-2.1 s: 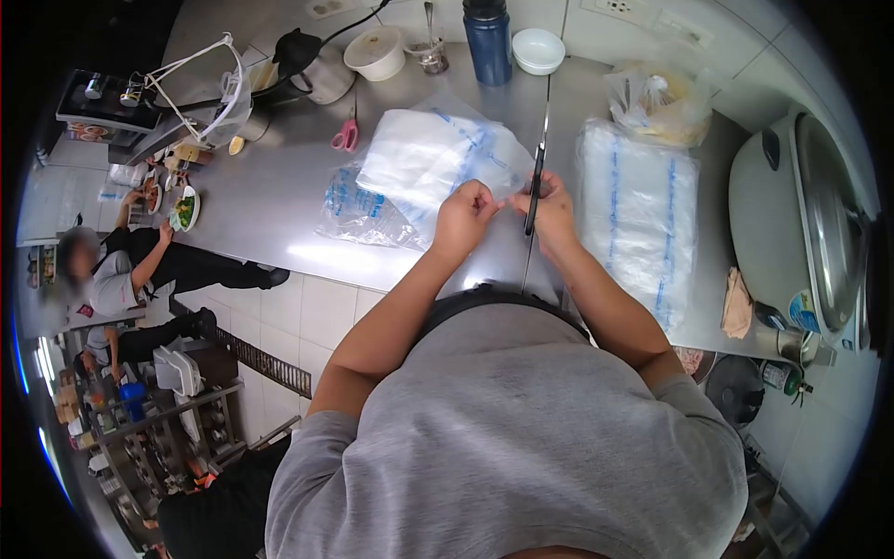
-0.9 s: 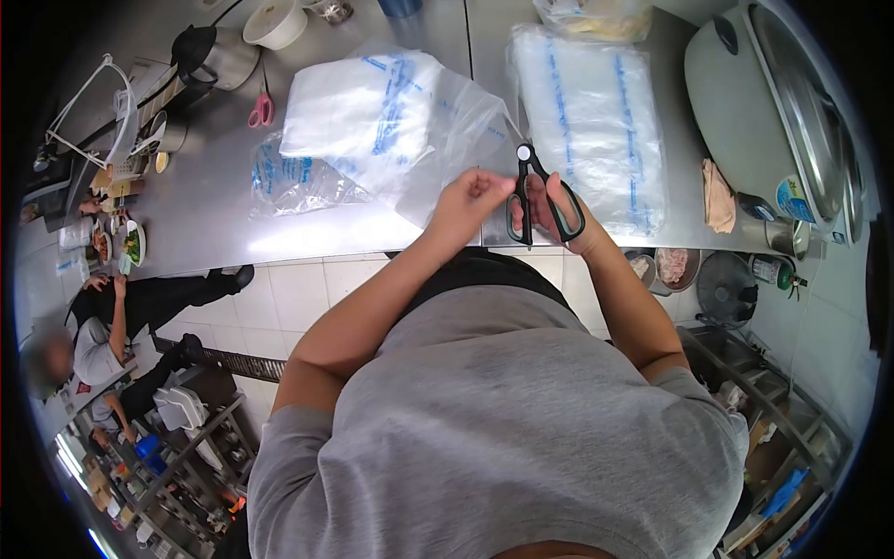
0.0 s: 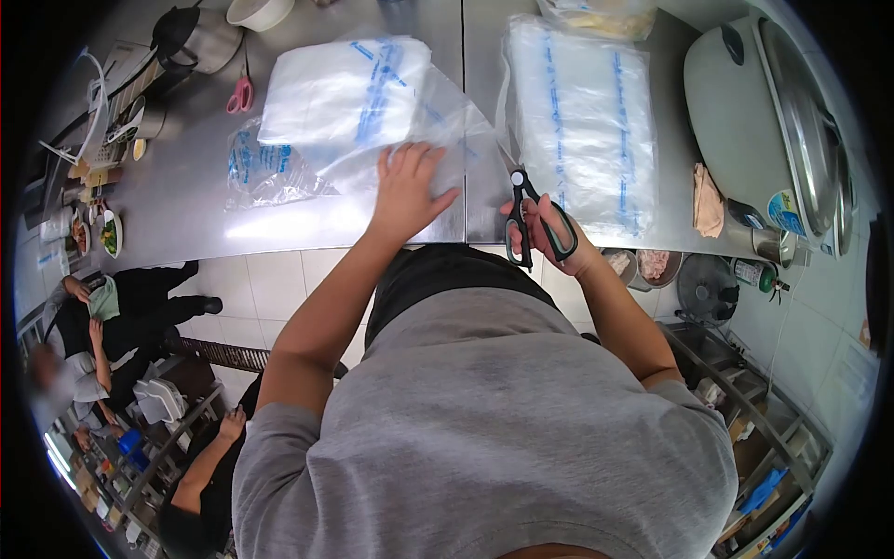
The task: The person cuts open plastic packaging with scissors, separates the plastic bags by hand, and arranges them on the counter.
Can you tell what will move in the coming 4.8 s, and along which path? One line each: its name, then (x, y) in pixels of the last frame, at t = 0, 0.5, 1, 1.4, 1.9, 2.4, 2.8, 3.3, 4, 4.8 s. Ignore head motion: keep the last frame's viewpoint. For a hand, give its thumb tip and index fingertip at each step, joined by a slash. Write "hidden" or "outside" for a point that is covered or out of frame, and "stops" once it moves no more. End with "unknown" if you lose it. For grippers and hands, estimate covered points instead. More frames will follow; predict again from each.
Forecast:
black-handled kitchen scissors: (521, 189) (522, 178) (528, 187) (532, 186) (531, 193) (532, 200) (529, 205) (535, 196) (537, 189) (544, 154)
single clear plastic bag with blue print: (422, 133) (422, 132) (423, 135) (424, 137) (424, 133) (429, 136) (426, 133) (430, 136) (437, 142) (462, 146)
left hand: (454, 192)/(442, 151) (484, 151)/(483, 148) (487, 148)/(494, 138) (490, 162)/(497, 153) (493, 148)/(494, 142) (501, 170)/(504, 167) (503, 168)/(502, 159) (507, 181)/(504, 174) (508, 191)/(508, 187) (524, 232)/(531, 228)
right hand: (550, 192)/(505, 215) (553, 180)/(505, 206) (560, 189)/(512, 217) (568, 186)/(516, 215) (557, 196)/(515, 222) (553, 215)/(518, 227) (530, 231)/(519, 231) (567, 206)/(519, 224) (572, 196)/(518, 215) (580, 158)/(514, 166)

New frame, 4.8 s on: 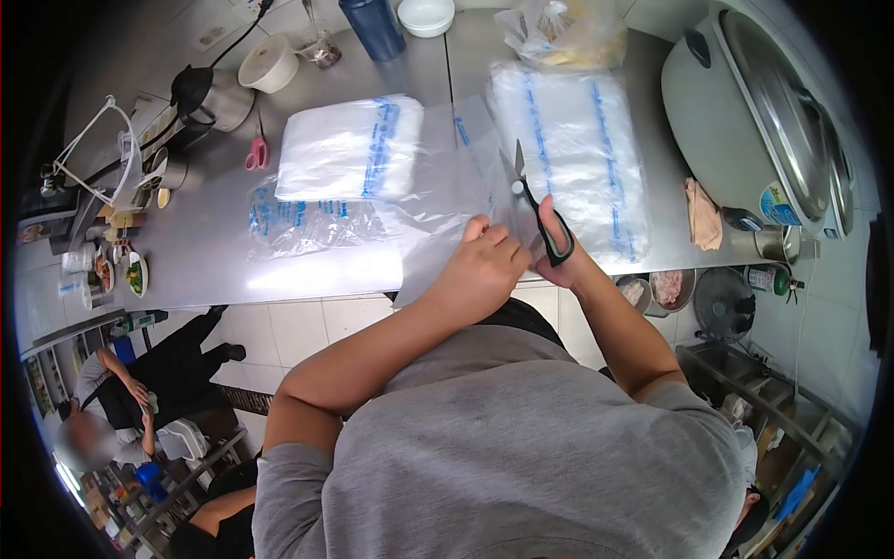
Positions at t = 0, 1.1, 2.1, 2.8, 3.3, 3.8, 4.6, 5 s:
black-handled kitchen scissors: (525, 194) (535, 157) (452, 96) (424, 163) (427, 193) (417, 199) (431, 194) (433, 182)
single clear plastic bag with blue print: (450, 196) (476, 202) (275, 190) (300, 174) (289, 181) (307, 186) (314, 173) (326, 169)
left hand: (512, 268)/(518, 263) (528, 336)/(516, 331) (229, 278)/(220, 280) (269, 246)/(269, 240) (306, 228)/(310, 202) (316, 194)/(308, 196) (320, 204)/(315, 193) (417, 167)/(409, 152)
right hand: (556, 193)/(502, 208) (552, 156)/(509, 175) (403, 120)/(430, 81) (400, 175)/(419, 157) (404, 196)/(415, 185) (426, 210)/(411, 203) (445, 195)/(431, 222) (440, 183)/(435, 209)

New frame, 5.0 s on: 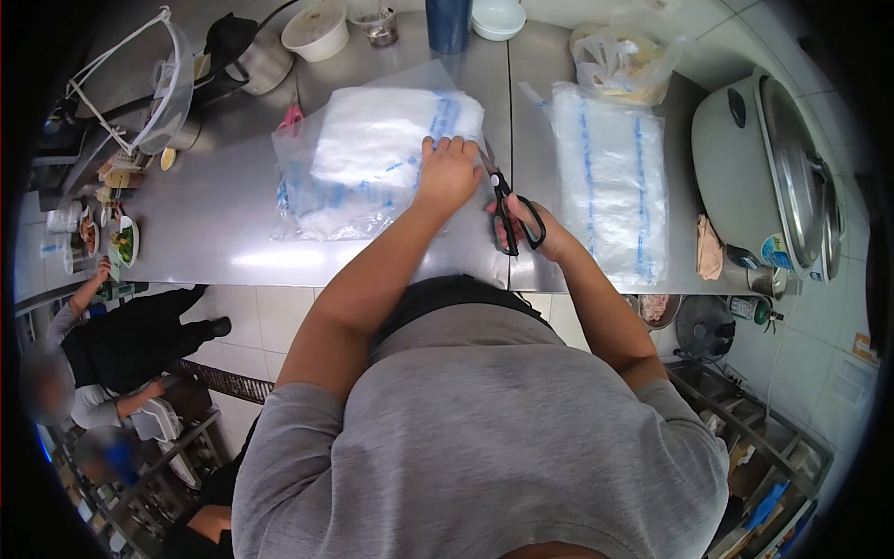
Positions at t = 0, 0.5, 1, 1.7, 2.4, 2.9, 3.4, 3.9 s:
black-handled kitchen scissors: (500, 189) (501, 184) (498, 188) (495, 193) (492, 193) (490, 197) (498, 184) (529, 150)
single clear plastic bag with blue print: (380, 154) (384, 148) (391, 150) (386, 154) (385, 153) (388, 154) (396, 156) (430, 172)
left hand: (477, 170)/(472, 153) (472, 163)/(469, 160) (473, 171)/(473, 172) (468, 177)/(464, 177) (463, 173)/(460, 170) (467, 173)/(467, 171) (472, 187)/(474, 185) (500, 237)/(504, 237)
right hand: (513, 193)/(492, 214) (515, 187)/(492, 211) (506, 197)/(485, 212) (519, 199)/(481, 221) (517, 198)/(477, 220) (511, 202)/(477, 222) (515, 190)/(483, 209) (540, 150)/(512, 174)

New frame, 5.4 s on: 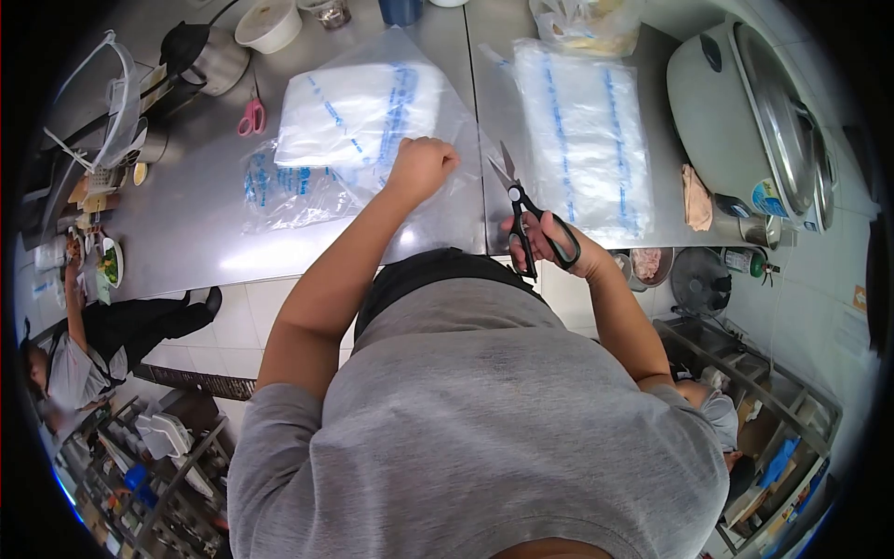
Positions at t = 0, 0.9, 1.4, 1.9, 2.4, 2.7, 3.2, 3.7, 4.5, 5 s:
black-handled kitchen scissors: (518, 203) (516, 213) (520, 194) (519, 188) (513, 186) (518, 185) (508, 165) (502, 99) (477, 41) (500, 102)
single clear plastic bag with blue print: (391, 133) (394, 127) (399, 127) (399, 127) (398, 125) (399, 125) (409, 128) (443, 144) (431, 156) (359, 184)
left hand: (453, 163)/(450, 160) (455, 172)/(448, 171) (463, 171)/(459, 166) (489, 169)/(488, 162) (482, 171)/(481, 169) (476, 170)/(480, 167) (489, 188)/(485, 185) (495, 239)/(500, 231) (381, 174)/(374, 180) (305, 188)/(300, 180)
right hand: (552, 211)/(506, 229) (541, 215)/(513, 241) (543, 201)/(509, 220) (549, 193)/(507, 218) (542, 195)/(504, 217) (553, 191)/(502, 215) (536, 173)/(495, 198) (519, 102)/(474, 122) (471, 60)/(483, 50) (477, 114)/(491, 98)

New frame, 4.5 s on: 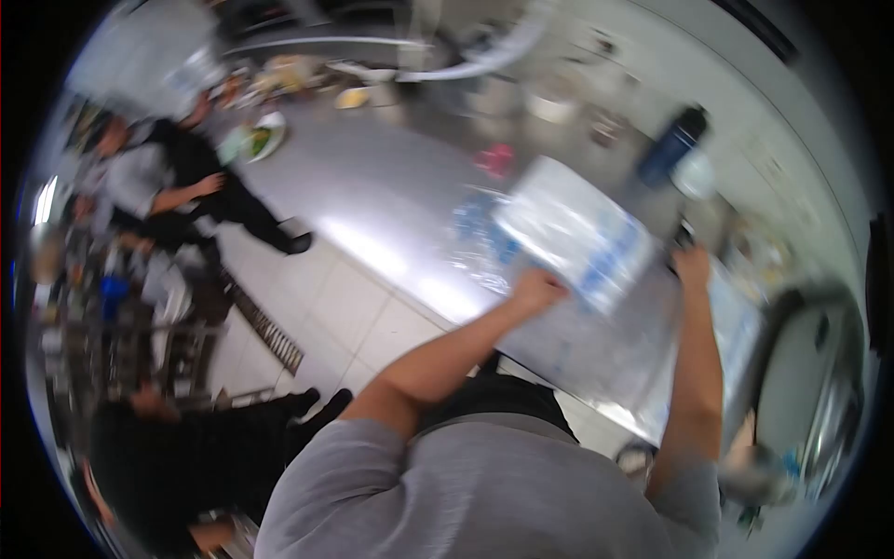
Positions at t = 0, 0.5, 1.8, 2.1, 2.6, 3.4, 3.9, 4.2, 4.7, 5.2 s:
black-handled kitchen scissors: (684, 235) (683, 307) (740, 442) (729, 388) (720, 383) (739, 413) (742, 428) (721, 380) (712, 376) (713, 376)
single clear plastic bag with blue print: (608, 307) (553, 292) (703, 373) (697, 371) (692, 368) (699, 375) (696, 370) (694, 373) (700, 378) (694, 383)
narrow strip of clear plastic: (692, 261) (692, 261) (692, 261) (692, 261) (683, 279) (687, 271) (687, 271) (687, 271) hidden hidden
left hand: (568, 294)/(556, 293) (515, 262)/(507, 248) (682, 359)/(686, 326) (677, 357)/(685, 333) (686, 270)/(692, 255) (664, 443)/(686, 427) (688, 438)/(689, 433) (685, 437)/(686, 434) (690, 453)/(690, 447) (695, 456)/(697, 449)
right hand: (673, 248)/(683, 244) (667, 307)/(677, 297) (719, 452)/(732, 440) (712, 411)/(732, 396) (705, 406)/(722, 393) (725, 427)/(740, 423) (722, 444)/(734, 432) (714, 401)/(728, 382) (705, 396)/(720, 374) (709, 395)/(720, 376)

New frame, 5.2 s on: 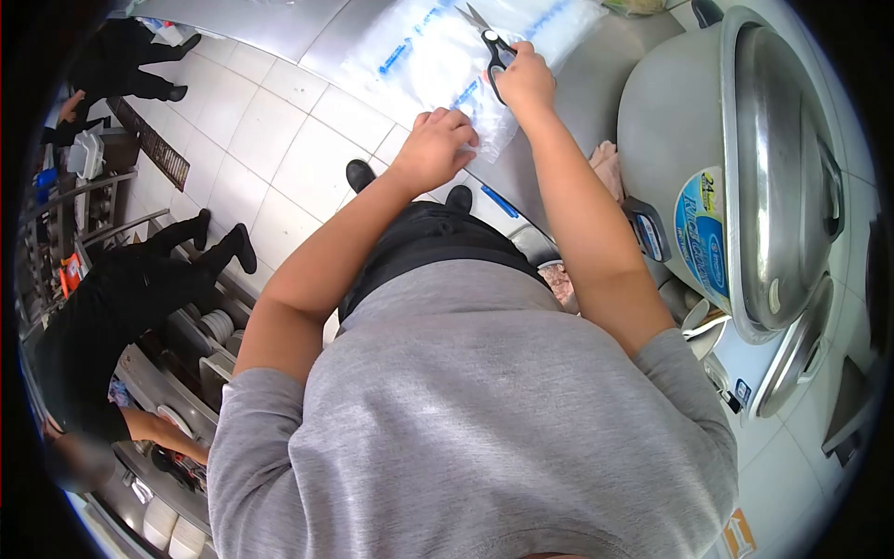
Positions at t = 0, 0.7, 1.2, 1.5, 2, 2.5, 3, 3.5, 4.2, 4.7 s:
black-handled kitchen scissors: (493, 42) (507, 50) (502, 159) (494, 206) (473, 189) (461, 179) (457, 179) (458, 179) (455, 172) (446, 160)
left hand: (471, 157)/(472, 144) (437, 168)/(435, 164) (440, 160)/(441, 164) (442, 157)/(442, 162) (443, 161)/(442, 166) (443, 164)/(444, 166) (414, 89)/(416, 70) (409, 130)/(408, 140) (418, 135)/(419, 141) (415, 135)/(416, 141)
right hand: (492, 70)/(516, 52) (495, 77)/(530, 61) (507, 198)/(498, 175) (499, 232)/(498, 227) (475, 209)/(477, 211) (467, 196)/(468, 203) (466, 200)/(470, 204) (468, 198)/(467, 204) (462, 192)/(463, 198) (456, 179)/(457, 185)

